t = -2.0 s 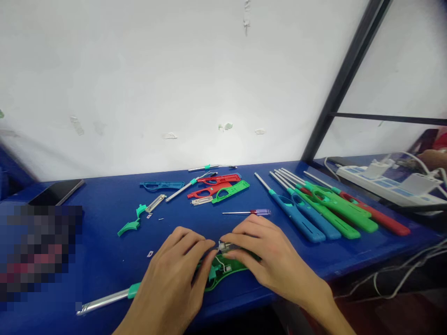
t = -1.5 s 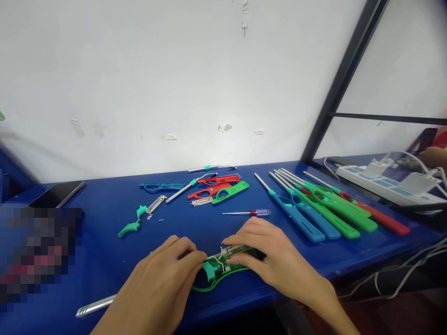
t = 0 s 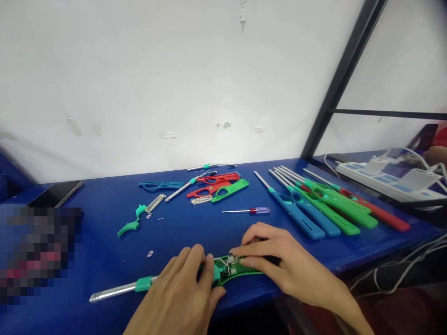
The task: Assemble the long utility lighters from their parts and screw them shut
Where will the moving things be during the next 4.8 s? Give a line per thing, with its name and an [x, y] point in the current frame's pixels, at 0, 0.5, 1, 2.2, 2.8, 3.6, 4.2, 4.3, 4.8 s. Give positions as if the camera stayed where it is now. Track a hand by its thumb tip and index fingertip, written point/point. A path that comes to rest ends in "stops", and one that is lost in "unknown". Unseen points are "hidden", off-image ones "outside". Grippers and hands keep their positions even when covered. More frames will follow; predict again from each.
left hand: [206, 282]/[215, 268] [206, 283]/[217, 270] [205, 288]/[219, 268] [207, 287]/[220, 272] [208, 288]/[220, 269] [208, 285]/[220, 271] [208, 286]/[221, 271] [207, 286]/[221, 270] [208, 285]/[227, 262]
right hand: [241, 259]/[225, 255] [243, 255]/[225, 255] [245, 254]/[227, 258] [249, 256]/[227, 261] [246, 255]/[228, 258] [248, 254]/[229, 259] [247, 254]/[228, 260] [246, 254]/[228, 259] [249, 258]/[227, 257]

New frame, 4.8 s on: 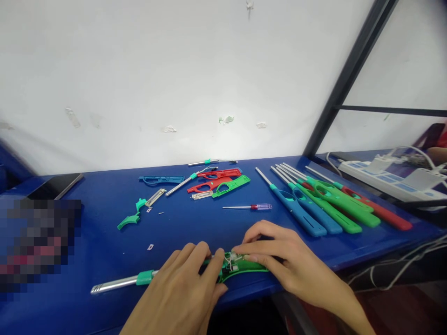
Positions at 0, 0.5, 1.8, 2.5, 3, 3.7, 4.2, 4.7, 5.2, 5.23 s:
left hand: [208, 279]/[226, 257] [207, 276]/[225, 262] [209, 276]/[225, 261] [204, 276]/[227, 267] [198, 281]/[229, 266] [210, 267]/[229, 237] [207, 267]/[222, 240] [204, 269]/[214, 246] [207, 268]/[216, 259] [207, 270]/[215, 263]
right hand: [250, 253]/[228, 252] [256, 251]/[230, 256] [260, 256]/[230, 258] [250, 270]/[232, 260] [247, 285]/[234, 265] [230, 280]/[222, 252] [224, 270]/[212, 259] [226, 271]/[215, 261] stops

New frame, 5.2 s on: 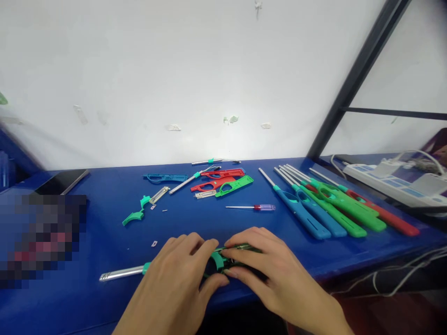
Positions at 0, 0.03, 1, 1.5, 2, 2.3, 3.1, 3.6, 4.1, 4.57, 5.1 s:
green utility lighter with metal nozzle: [213, 262] [213, 261] [214, 261] [213, 253] [213, 251] [197, 254] [197, 254] [197, 254] [198, 256] stops
green lighter casing half: [235, 186] [235, 186] [235, 186] [235, 186] [232, 186] [231, 187] [216, 193] [223, 237] [225, 250] stops
left hand: [209, 266]/[218, 257] [209, 268]/[218, 262] [212, 269]/[215, 267] [213, 261]/[214, 255] [214, 262]/[216, 246] [151, 224]/[170, 223] [167, 219]/[177, 179] [180, 244]/[198, 236] [184, 254]/[199, 255] [180, 251]/[202, 249] [172, 261]/[199, 249]
right hand: [230, 269]/[218, 259] [230, 268]/[218, 259] [229, 270]/[219, 259] [230, 234]/[217, 221] [236, 186]/[232, 177] [239, 188]/[236, 180] [221, 188]/[215, 192] [229, 249]/[217, 227] [232, 260]/[221, 241] [234, 257]/[223, 243] [233, 256]/[221, 245]

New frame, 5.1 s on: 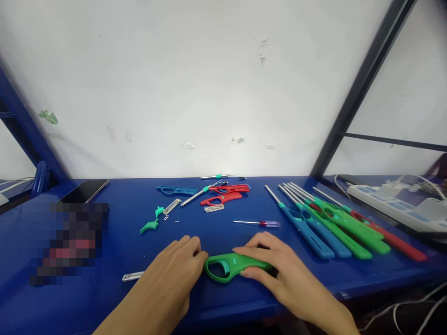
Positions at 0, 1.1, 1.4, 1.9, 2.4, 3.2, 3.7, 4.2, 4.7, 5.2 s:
green utility lighter with metal nozzle: [211, 267] [225, 265] [225, 265] [219, 255] [222, 266] [217, 275] [210, 254] [216, 257] [231, 265] [230, 265]
green lighter casing half: [235, 263] [243, 264] [243, 264] [244, 260] [251, 270] [244, 277] [240, 258] [244, 261] [253, 262] [252, 264]
left hand: [184, 270]/[209, 261] [217, 262]/[223, 274] [220, 262]/[225, 275] [192, 245]/[197, 245] [214, 260]/[215, 262] [209, 271]/[217, 275] [211, 260]/[211, 239] [215, 257]/[219, 262] [239, 267]/[244, 260] [239, 273]/[241, 257]
right hand: [242, 269]/[230, 257] [244, 268]/[238, 273] [242, 271]/[235, 269] [249, 265]/[241, 260] [249, 279]/[248, 285] [243, 288]/[239, 290] [246, 261]/[240, 249] [246, 264]/[245, 253] [248, 273]/[245, 260] [252, 272]/[244, 262]

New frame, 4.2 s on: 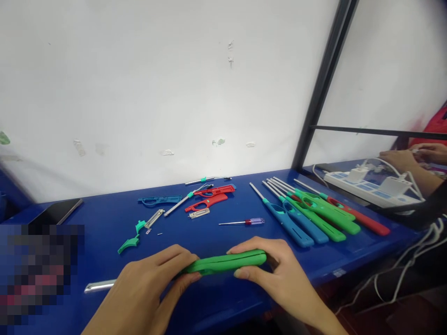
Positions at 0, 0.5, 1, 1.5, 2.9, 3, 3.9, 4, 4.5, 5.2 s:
green utility lighter with metal nozzle: [198, 267] [211, 274] [211, 273] [214, 278] [209, 282] [209, 283] [194, 287] [194, 287] [193, 287] [192, 273]
green lighter casing half: [226, 266] [232, 267] [232, 269] [232, 269] [227, 268] [227, 269] [223, 276] [223, 276] [225, 278] hidden
left hand: [196, 268]/[203, 271] [217, 276]/[224, 267] [217, 281]/[221, 263] [216, 279]/[226, 270] unknown
right hand: [230, 269]/[228, 258] [229, 279]/[228, 265] [232, 278]/[227, 268] [233, 285]/[227, 263] [252, 264]/[233, 261] [245, 263]/[230, 259] [243, 242]/[233, 242] [247, 235]/[235, 231] [240, 299]/[230, 270] [245, 223]/[239, 217]

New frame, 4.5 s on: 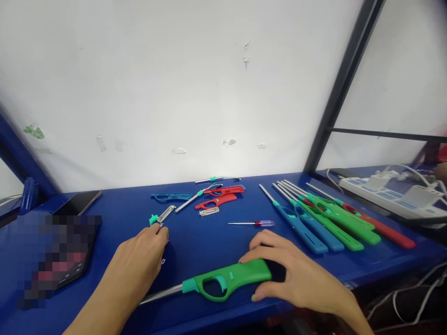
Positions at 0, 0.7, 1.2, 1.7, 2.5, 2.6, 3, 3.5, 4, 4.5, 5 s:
green utility lighter with metal nozzle: [205, 281] [206, 267] stops
small screwdriver with red and purple handle: [253, 223] [253, 223] [252, 216] [248, 243] [249, 243] [249, 243] [245, 245] [247, 245] [248, 249] [253, 248] [259, 249]
tiny metal screw: hidden hidden hidden [205, 241] [207, 241] [207, 241] [205, 238] [206, 238] [207, 240] [210, 242] [219, 250]
left hand: [158, 238]/[164, 248] [195, 251]/[198, 262] [208, 234]/[201, 255] [203, 233]/[200, 240] [206, 232]/[203, 240] [205, 232]/[202, 241] [202, 229]/[202, 240] [204, 231]/[207, 240] [205, 233]/[207, 241] [215, 239]/[213, 243] [224, 250]/[218, 253]
right hand: [250, 298]/[240, 269] [256, 223]/[249, 217] [269, 222]/[262, 222] [275, 246]/[268, 249] [276, 246]/[271, 249] [276, 246]/[271, 249] [271, 248]/[264, 250] [273, 248]/[268, 250] [275, 250]/[271, 249] [278, 245]/[278, 245] [285, 240]/[283, 243]

